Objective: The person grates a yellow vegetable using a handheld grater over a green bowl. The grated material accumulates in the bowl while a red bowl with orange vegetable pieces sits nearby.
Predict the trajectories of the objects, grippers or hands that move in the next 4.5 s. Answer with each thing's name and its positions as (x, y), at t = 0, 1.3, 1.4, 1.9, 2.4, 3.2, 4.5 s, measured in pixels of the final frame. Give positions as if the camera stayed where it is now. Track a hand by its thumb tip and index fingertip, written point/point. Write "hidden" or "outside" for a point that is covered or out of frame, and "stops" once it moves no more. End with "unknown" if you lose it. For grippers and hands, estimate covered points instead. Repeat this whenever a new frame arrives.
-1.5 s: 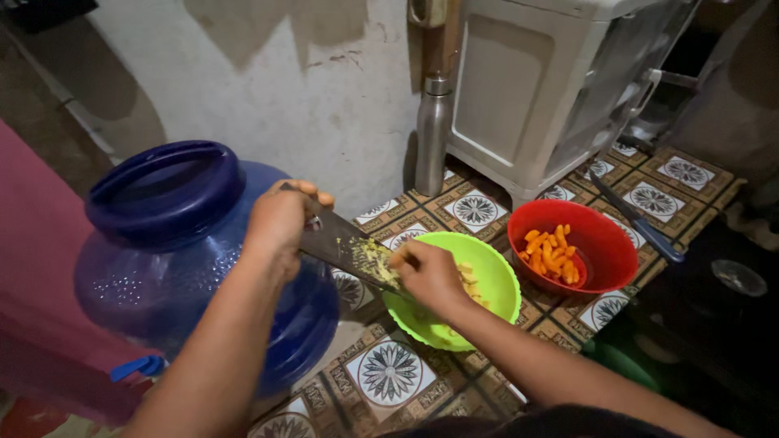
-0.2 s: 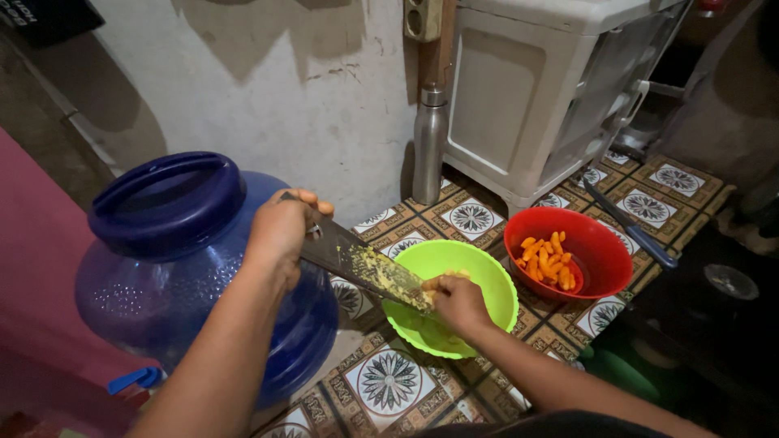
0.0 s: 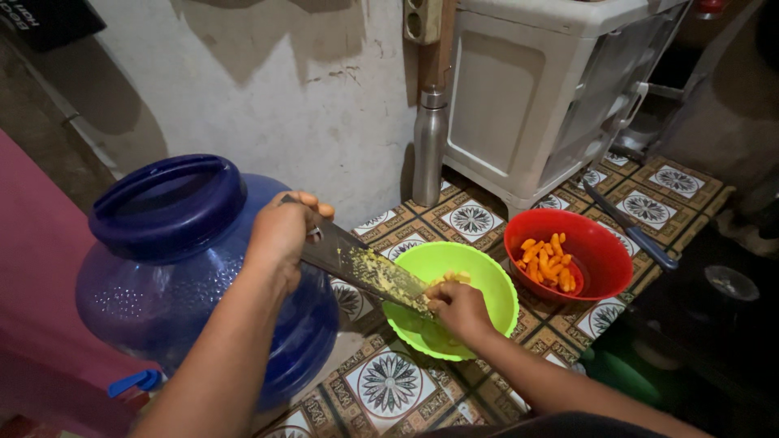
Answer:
right hand: (431, 301)/(429, 294) (430, 297)/(432, 299) (452, 309)/(449, 309) (463, 325)/(456, 309) (458, 321)/(458, 307) (439, 302)/(433, 300) (439, 300)/(434, 294)

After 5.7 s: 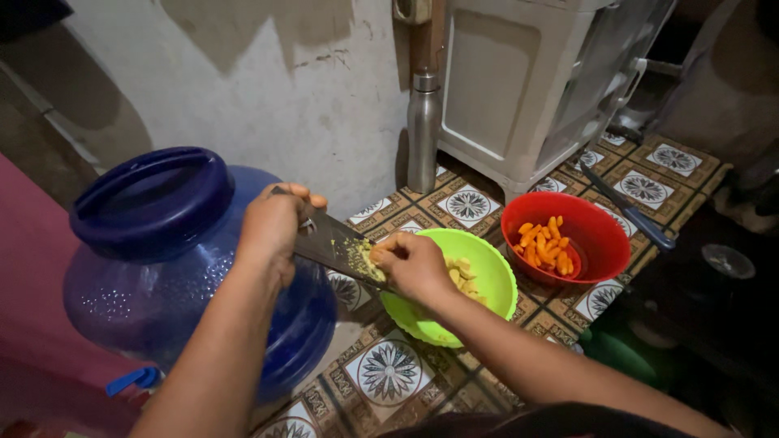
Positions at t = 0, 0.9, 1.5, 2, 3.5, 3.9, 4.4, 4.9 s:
small yellow ginger piece: (372, 255) (407, 271) (372, 254) (375, 252) (415, 271) (398, 258) (391, 258) (384, 254)
right hand: (383, 259)/(385, 258) (407, 269)/(411, 272) (381, 253)/(382, 255) (381, 254)/(383, 256) (414, 263)/(415, 264) (401, 255)/(401, 255) (396, 255)/(396, 253) (395, 257)/(389, 252)

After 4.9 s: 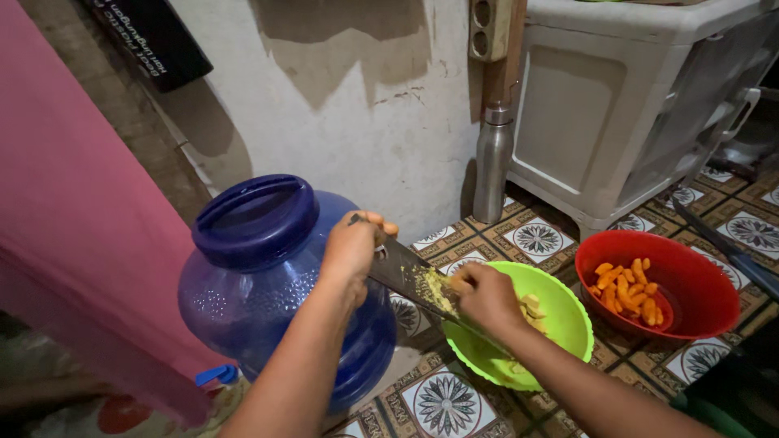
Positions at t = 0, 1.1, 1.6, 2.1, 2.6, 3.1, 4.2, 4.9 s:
flat metal handheld grater: (422, 283) (424, 285) (408, 275) (422, 281) stops
small yellow ginger piece: (452, 283) (466, 300) (480, 303) (495, 307) (455, 293) (443, 284) (456, 288) (478, 301)
right hand: (463, 287)/(457, 282) (467, 293)/(472, 300) (417, 285)/(415, 273) (484, 306)/(492, 303) (460, 296)/(458, 293) (453, 290)/(450, 286) (456, 288)/(459, 290) (475, 304)/(479, 308)

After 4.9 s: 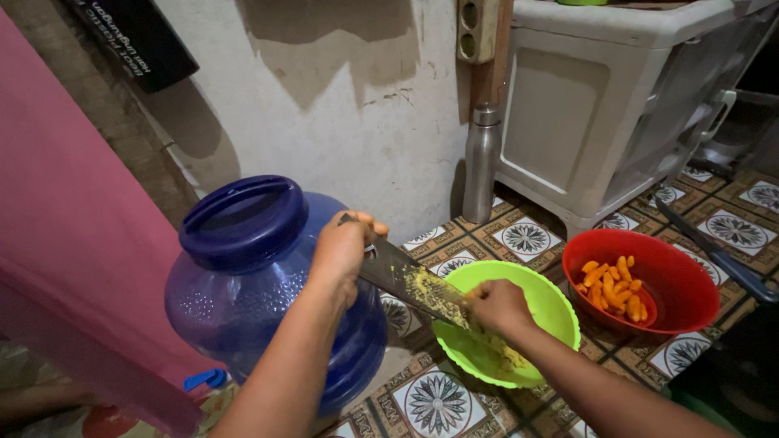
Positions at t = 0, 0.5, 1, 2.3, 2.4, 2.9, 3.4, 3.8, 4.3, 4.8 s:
small yellow ginger piece: (469, 301) (476, 309) (475, 313) (447, 291) (473, 307) (429, 276) (456, 284) (457, 295) (458, 293) (464, 297)
right hand: (465, 303)/(469, 307) (472, 302)/(477, 310) (470, 307)/(474, 312) (447, 296)/(450, 299) (467, 308)/(470, 311) (436, 277)/(434, 277) (458, 288)/(454, 286) (456, 297)/(458, 289) (461, 296)/(461, 295) (465, 297)/(462, 296)

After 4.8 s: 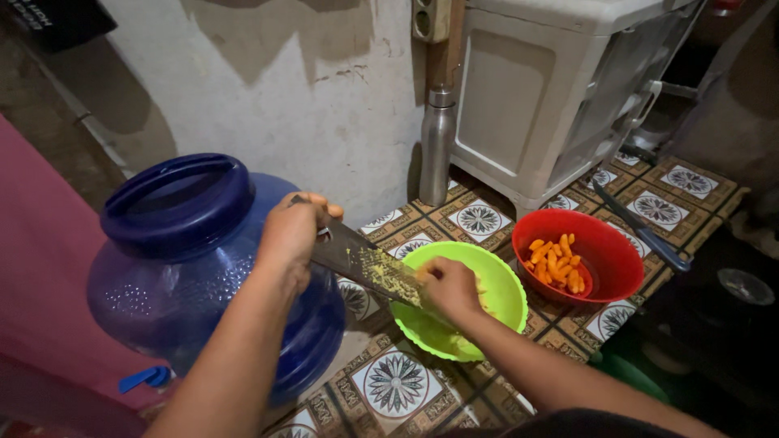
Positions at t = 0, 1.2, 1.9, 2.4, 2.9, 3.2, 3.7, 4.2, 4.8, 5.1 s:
small yellow ginger piece: (420, 276) (405, 260) (399, 264) (390, 260) (388, 260) (432, 285) (404, 264) (449, 294) (428, 284) (402, 267)
right hand: (421, 276)/(418, 275) (411, 264)/(407, 263) (403, 267)/(404, 264) (396, 262)/(397, 260) (395, 263)/(394, 260) (429, 281)/(429, 285) (409, 262)/(406, 262) (448, 300)/(449, 305) (431, 281)/(427, 284) (410, 271)/(407, 269)

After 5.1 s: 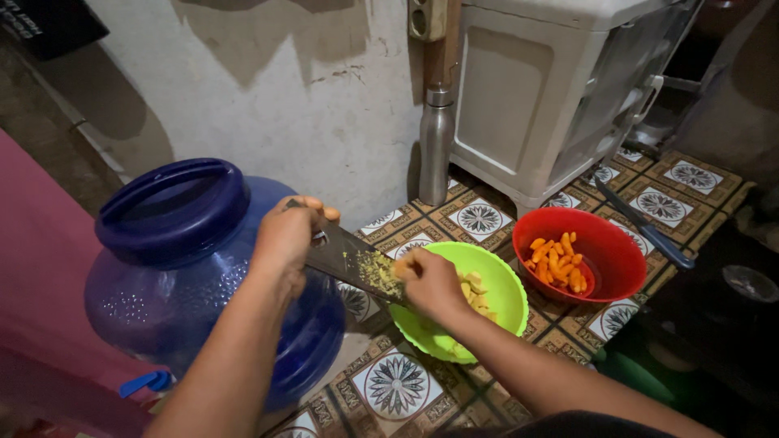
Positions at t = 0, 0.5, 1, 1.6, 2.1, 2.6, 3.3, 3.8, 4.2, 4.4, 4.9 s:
small yellow ginger piece: (399, 268) (388, 265) (377, 264) (398, 267) (401, 265) (400, 264) (430, 279) (423, 275) (413, 271) (433, 284) (433, 285)
right hand: (406, 272)/(404, 270) (397, 267)/(396, 264) (386, 265)/(386, 264) (401, 269)/(403, 269) (404, 268)/(405, 267) (402, 264)/(402, 264) (428, 278)/(429, 281) (422, 275)/(419, 276) (415, 273)/(413, 274) (430, 281)/(429, 284) (429, 280)/(429, 283)

